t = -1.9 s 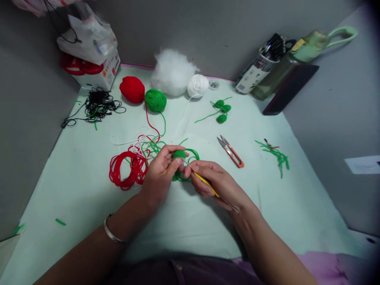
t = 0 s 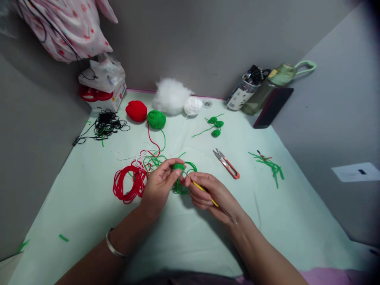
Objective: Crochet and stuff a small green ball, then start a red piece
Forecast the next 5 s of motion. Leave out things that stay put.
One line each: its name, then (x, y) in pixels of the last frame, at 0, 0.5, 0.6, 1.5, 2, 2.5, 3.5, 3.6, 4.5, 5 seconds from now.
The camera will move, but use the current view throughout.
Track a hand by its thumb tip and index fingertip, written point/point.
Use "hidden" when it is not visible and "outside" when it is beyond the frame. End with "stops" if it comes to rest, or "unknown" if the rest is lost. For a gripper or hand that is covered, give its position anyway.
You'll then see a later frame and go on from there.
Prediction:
small green crocheted ball: (179, 168) (184, 173) (181, 169) (175, 167) (177, 171) (153, 136) (187, 128) (184, 129) (177, 136) (182, 132)
yellow-handled crochet hook: (206, 194) (205, 193) (205, 193) (203, 192) (180, 178) (182, 181) (202, 181) stops
loose green yarn strand: (185, 176) (185, 176) (185, 176) (185, 176) (185, 176) (173, 174) (184, 163) stops
left hand: (184, 168)/(183, 163) (191, 173)/(190, 168) (187, 170)/(187, 163) (181, 167)/(182, 162) (182, 170)/(182, 170) (157, 138)/(155, 133) (189, 126)/(189, 122) (187, 128)/(188, 124) (181, 132)/(182, 133) (185, 129)/(177, 125)
right hand: (188, 175)/(187, 186) (168, 213)/(160, 214) (177, 196)/(168, 201) (187, 176)/(183, 184) (177, 187)/(173, 190) (182, 191)/(170, 197) (199, 127)/(199, 125) (192, 132)/(193, 131) (177, 147)/(175, 164) (186, 138)/(189, 146)

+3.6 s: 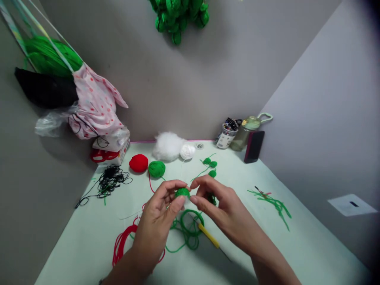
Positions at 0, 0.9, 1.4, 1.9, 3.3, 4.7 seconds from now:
small green crocheted ball: (183, 193) (178, 199) (182, 194) (175, 196) (178, 194) (180, 192)
left hand: (185, 193)/(186, 187) (181, 194)/(182, 195) (184, 193)/(177, 189) (178, 196)/(176, 191) (182, 196)/(188, 187) (184, 194)/(186, 176)
right hand: (190, 196)/(190, 193) (179, 211)/(178, 230) (186, 199)/(189, 207) (178, 211)/(176, 226) (182, 205)/(188, 228) (187, 196)/(190, 209)

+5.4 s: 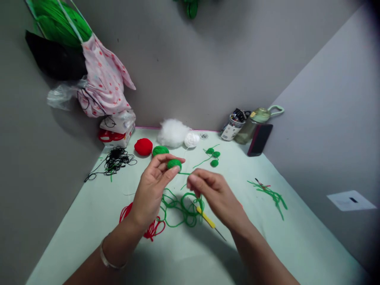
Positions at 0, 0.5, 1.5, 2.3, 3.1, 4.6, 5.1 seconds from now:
small green crocheted ball: (174, 165) (185, 174) (182, 172) (193, 186) (186, 179) (179, 167) (180, 167)
yellow-handled crochet hook: (206, 218) (206, 218) (206, 218) (206, 218) (206, 218) (206, 218) (216, 222)
left hand: (181, 167)/(176, 162) (190, 174)/(192, 169) (186, 172)/(183, 166) (199, 185)/(197, 181) (184, 167)/(189, 172) (181, 165)/(183, 160) (184, 168)/(186, 163)
right hand: (188, 177)/(189, 192) (195, 176)/(196, 180) (186, 180)/(192, 197) (196, 178)/(202, 193) (192, 175)/(196, 184) (201, 185)/(196, 181) (209, 207)/(204, 210)

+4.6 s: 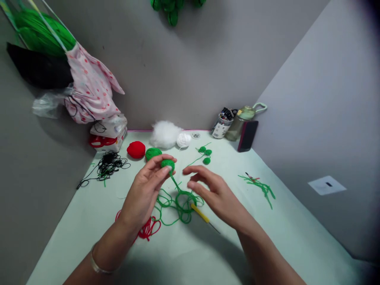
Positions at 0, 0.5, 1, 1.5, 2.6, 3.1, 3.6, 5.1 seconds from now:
small green crocheted ball: (167, 165) (170, 165) (186, 183) (186, 185) (190, 189) (186, 181) (189, 185) (182, 177)
yellow-handled crochet hook: (200, 214) (205, 217) (209, 220) (213, 219) (197, 213) (215, 246) (215, 212) (223, 216)
loose green yarn strand: (180, 205) (180, 205) (201, 211) (200, 212) (190, 214) (208, 245) (207, 213) (207, 212)
left hand: (170, 164)/(172, 159) (173, 166)/(175, 161) (190, 183)/(192, 180) (192, 185)/(191, 183) (194, 188)/(194, 191) (189, 182)/(189, 180) (193, 184)/(191, 181) (184, 175)/(184, 172)
right hand: (189, 181)/(185, 178) (201, 202)/(197, 205) (197, 194)/(202, 208) (195, 197)/(193, 207) (189, 208)/(191, 214) (190, 225)/(186, 236) (197, 192)/(194, 200) (211, 194)/(210, 208)

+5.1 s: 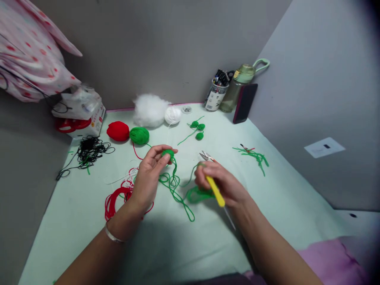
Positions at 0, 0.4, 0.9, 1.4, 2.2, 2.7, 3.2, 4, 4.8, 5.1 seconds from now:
small green crocheted ball: (168, 155) (170, 157) (180, 164) (174, 167) (7, 134) (73, 132) (132, 147) (157, 154) (113, 139) (112, 139)
yellow-handled crochet hook: (215, 190) (217, 171) (202, 172) (205, 171) (209, 170) (223, 164) (229, 155) (196, 180) hidden hidden
loose green yarn strand: (191, 192) (195, 168) (188, 181) (190, 189) (182, 176) (187, 189) (186, 178) (181, 183) hidden hidden
left hand: (171, 153)/(171, 149) (172, 154)/(171, 148) (185, 165)/(187, 161) (178, 167)/(181, 165) (17, 137)/outside (77, 128)/(73, 121) (135, 143)/(141, 140) (162, 151)/(164, 148) (117, 133)/(117, 134) (116, 133)/(116, 133)
right hand: (200, 170)/(200, 184) (216, 156)/(209, 163) (186, 169)/(185, 163) (180, 180)/(178, 189) (202, 163)/(191, 155) (214, 168)/(204, 165) (232, 144)/(219, 145) (183, 179)/(170, 191) unknown

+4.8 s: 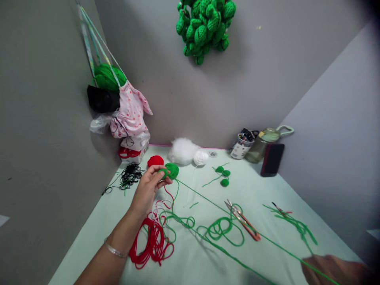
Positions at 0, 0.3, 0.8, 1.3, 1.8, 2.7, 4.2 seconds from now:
small green crocheted ball: (163, 174) (161, 173) (205, 208) (199, 201) (208, 206) (217, 218) (231, 233)
yellow-handled crochet hook: hidden hidden (238, 242) (238, 257) (272, 241) (263, 226) (264, 246)
loose green yarn strand: hidden hidden (215, 242) (217, 229) (227, 243) (227, 243) (240, 253)
left hand: (168, 170)/(165, 170) (166, 170)/(164, 169) (209, 208)/(211, 206) (204, 201)/(204, 198) (212, 204)/(216, 201) (222, 215)/(225, 214) (190, 178)/(202, 204)

